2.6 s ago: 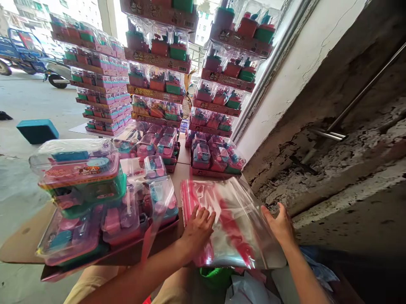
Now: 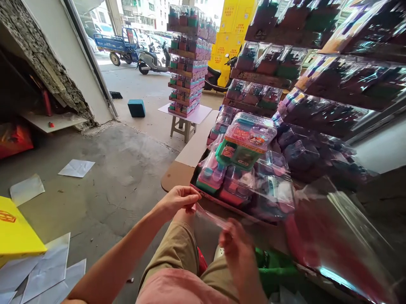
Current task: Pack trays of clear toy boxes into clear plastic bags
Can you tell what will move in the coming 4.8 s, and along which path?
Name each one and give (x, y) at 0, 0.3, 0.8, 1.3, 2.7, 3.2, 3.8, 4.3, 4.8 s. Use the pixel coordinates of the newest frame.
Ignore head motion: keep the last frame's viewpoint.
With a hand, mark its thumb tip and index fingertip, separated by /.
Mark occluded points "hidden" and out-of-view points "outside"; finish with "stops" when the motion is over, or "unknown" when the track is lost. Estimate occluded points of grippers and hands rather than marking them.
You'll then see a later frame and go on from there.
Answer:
left hand: (202, 196)/(199, 201) (203, 198)/(195, 203) (200, 193)/(192, 198) (202, 198)/(193, 199) (198, 195)/(192, 199) (197, 191)/(195, 195) (196, 190)/(196, 193) (196, 190)/(195, 195) (195, 190)/(192, 195)
right hand: (237, 227)/(232, 219) (196, 208)/(197, 207) (211, 233)/(210, 236) (286, 277)/(282, 280) (270, 231)/(267, 238) (269, 230)/(267, 232) (266, 229)/(265, 229) (266, 226)/(266, 231) (265, 225)/(264, 229)

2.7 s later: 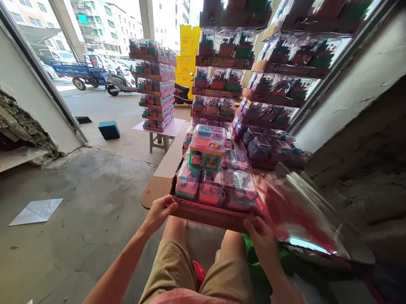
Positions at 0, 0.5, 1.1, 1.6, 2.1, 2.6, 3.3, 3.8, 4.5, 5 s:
left hand: (179, 203)/(174, 209) (178, 200)/(177, 205) (177, 200)/(178, 202) (177, 200)/(177, 204) (176, 200)/(174, 206) (177, 198)/(175, 205) (175, 198)/(170, 201) (178, 196)/(173, 201) (176, 196)/(175, 199) (217, 207)/(195, 198)
right hand: (245, 219)/(246, 226) (245, 219)/(245, 221) (243, 218)/(243, 219) (242, 215)/(244, 220) (241, 215)/(242, 219) (241, 213)/(243, 220) (246, 215)/(248, 219) (230, 231)/(226, 215) (242, 213)/(243, 214) (236, 217)/(237, 218)

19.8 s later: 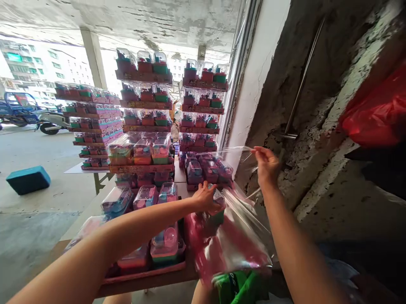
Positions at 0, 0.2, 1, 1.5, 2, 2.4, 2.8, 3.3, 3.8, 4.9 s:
clear toy box with green base: (213, 207) (212, 210) hidden hidden (162, 216) stops
clear plastic bag: (233, 177) (251, 168) (161, 218) (138, 223) (108, 228) (107, 234) (107, 249) (102, 260) (111, 259) (107, 274)
left hand: (222, 210)/(217, 187) (225, 204)/(217, 180) (76, 207)/(114, 191) (77, 233)/(92, 242) (81, 242)/(110, 227) (83, 230)/(104, 206) (106, 216)/(109, 219) (103, 210)/(118, 217) (104, 213)/(122, 215) (104, 222)/(107, 228)
right hand: (256, 151)/(253, 148) (297, 150)/(295, 146) (184, 217)/(186, 196) (177, 191)/(181, 176) (74, 279)/(82, 248) (98, 244)/(99, 250) (95, 225)/(113, 231) (91, 215)/(96, 204) (100, 214)/(109, 204) (80, 234)/(100, 237)

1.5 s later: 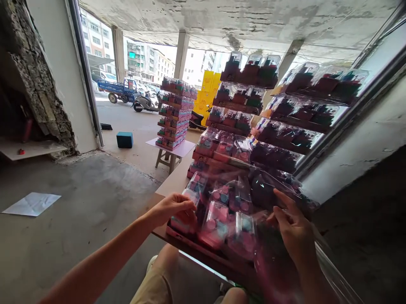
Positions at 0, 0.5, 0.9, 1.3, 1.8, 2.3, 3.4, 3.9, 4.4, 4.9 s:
clear plastic bag: (232, 215) (226, 211) (228, 216) (243, 233) (256, 244) (257, 246) (259, 257) (246, 260) (215, 261) (197, 292)
left hand: (196, 201)/(195, 211) (207, 211)/(211, 207) (213, 204)/(212, 189) (234, 203)/(235, 207) (246, 201)/(253, 211) (246, 203)/(253, 211) (236, 208)/(239, 214) (211, 290)/(200, 302) (175, 219)/(190, 240) (189, 252)/(169, 267)
right hand: (273, 205)/(274, 191) (211, 238)/(212, 217) (227, 222)/(224, 226) (242, 210)/(248, 221) (252, 204)/(250, 195) (251, 205)/(250, 197) (247, 215)/(246, 221) (241, 209)/(243, 194) (247, 249)/(237, 245) outside

